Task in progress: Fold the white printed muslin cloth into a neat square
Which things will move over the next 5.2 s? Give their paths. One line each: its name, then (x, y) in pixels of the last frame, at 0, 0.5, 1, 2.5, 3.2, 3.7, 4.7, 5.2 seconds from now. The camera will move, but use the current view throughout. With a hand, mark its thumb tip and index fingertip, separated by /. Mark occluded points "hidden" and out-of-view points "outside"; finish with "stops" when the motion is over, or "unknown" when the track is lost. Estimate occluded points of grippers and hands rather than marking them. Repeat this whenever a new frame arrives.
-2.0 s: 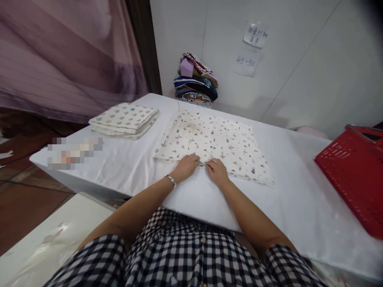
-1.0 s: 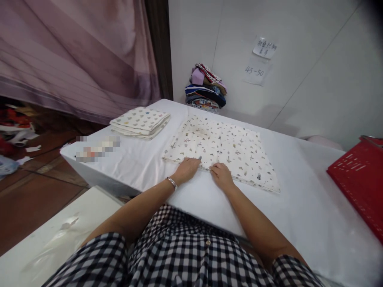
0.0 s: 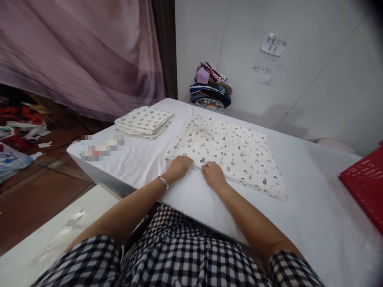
white printed muslin cloth: (226, 151) (226, 152) (227, 151) (227, 152) (226, 149) (220, 145) stops
left hand: (186, 165)/(193, 163) (186, 166)/(191, 166) (179, 164)/(183, 164) (172, 148)/(171, 148) (175, 138)/(174, 139) (187, 139)/(185, 133) (181, 146)/(184, 142) (182, 146)/(184, 142)
right hand: (203, 170)/(201, 170) (202, 170)/(198, 169) (195, 169)/(191, 168) (191, 172)/(187, 167) (190, 173)/(186, 167) (189, 174)/(187, 167) (251, 138)/(255, 136) (251, 133)/(255, 133)

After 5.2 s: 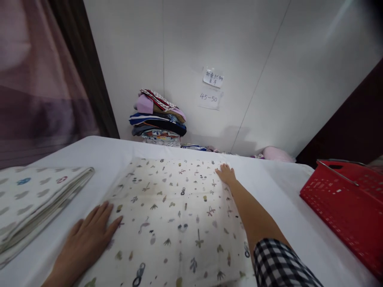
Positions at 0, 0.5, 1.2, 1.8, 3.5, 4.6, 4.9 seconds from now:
white printed muslin cloth: (175, 215) (175, 215) (175, 215) (175, 215) (179, 226) (207, 217) (215, 228)
left hand: (110, 235)/(118, 219) (118, 221)/(114, 204) (120, 219)/(117, 205) (73, 272)/(64, 258) outside/(49, 279) (236, 261)/(237, 236) outside/(246, 275)
right hand: (217, 169)/(221, 166) (226, 190)/(228, 182) (241, 225)/(240, 211) (245, 250)/(241, 231) (273, 262)/(271, 251) (243, 238)/(233, 237) (243, 257)/(239, 245)

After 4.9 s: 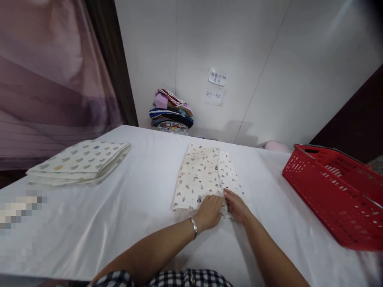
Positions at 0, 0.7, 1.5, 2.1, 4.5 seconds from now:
white printed muslin cloth: (207, 177) (212, 179) (212, 176) (212, 177) (178, 186)
left hand: (219, 214)/(224, 203) (199, 206)/(209, 200) (192, 207)/(196, 203) (191, 208)/(189, 205) (150, 161)/(144, 158)
right hand: (223, 193)/(222, 191) (242, 196)/(242, 193) (245, 208)/(244, 200) (247, 211)/(246, 202) (233, 194)/(231, 185)

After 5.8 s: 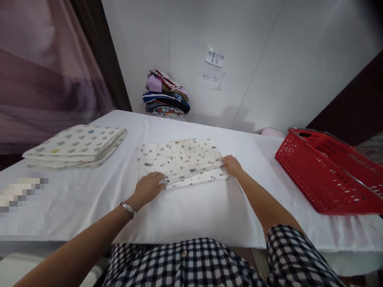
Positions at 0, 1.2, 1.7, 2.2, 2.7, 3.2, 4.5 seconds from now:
left hand: (165, 183)/(166, 178) (147, 186)/(157, 183) (149, 188)/(157, 182) (178, 181)/(184, 177) (184, 183)/(188, 178) (185, 181)/(187, 182) (173, 179)/(172, 170)
right hand: (226, 164)/(221, 162) (229, 175)/(224, 174) (231, 177)/(224, 173) (208, 178)/(203, 176) (203, 180)/(197, 177) (201, 179)/(196, 178) (204, 160)/(208, 154)

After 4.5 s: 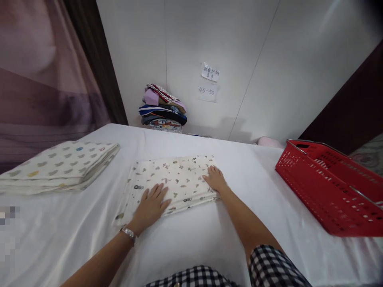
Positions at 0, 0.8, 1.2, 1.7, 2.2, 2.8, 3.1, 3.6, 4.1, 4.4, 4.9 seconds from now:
white printed muslin cloth: (172, 184) (172, 184) (172, 184) (172, 184) (175, 181) (177, 183) (177, 183) (177, 183) (177, 183) (177, 183) (182, 184)
left hand: (168, 201)/(168, 189) (152, 182)/(149, 175) (159, 169)/(151, 163) (160, 162)/(158, 161) (159, 162)/(161, 158) (175, 170)/(174, 161) (175, 170)/(174, 162) (172, 174)/(170, 165) (139, 204)/(143, 197) (154, 213)/(156, 205) (143, 215)/(156, 204)
right hand: (203, 176)/(207, 168) (198, 170)/(202, 162) (191, 165)/(196, 158) (194, 160)/(194, 156) (196, 161)/(198, 158) (190, 163)/(192, 156) (199, 161)/(204, 156) (202, 171)/(206, 164) (217, 191)/(216, 186) (192, 203)/(188, 197) (181, 205)/(177, 203)

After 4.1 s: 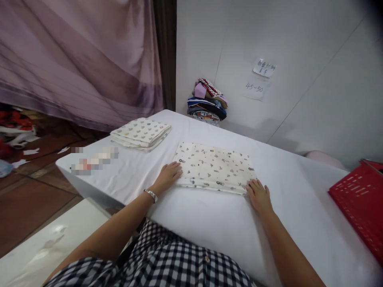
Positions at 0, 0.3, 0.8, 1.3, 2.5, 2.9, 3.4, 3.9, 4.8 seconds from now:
left hand: (182, 172)/(184, 168) (192, 183)/(193, 178) (183, 181)/(192, 178) (173, 184)/(180, 178) (171, 172)/(170, 169) (177, 178)/(172, 181) (170, 175)/(168, 172) (168, 172)/(168, 171) unknown
right hand: (247, 187)/(246, 182) (222, 187)/(219, 181) (212, 185)/(209, 183) (210, 191)/(206, 184) (176, 177)/(174, 174) (180, 173)/(176, 171) (175, 176)/(171, 178) (174, 178)/(172, 178) (258, 192)/(254, 189)

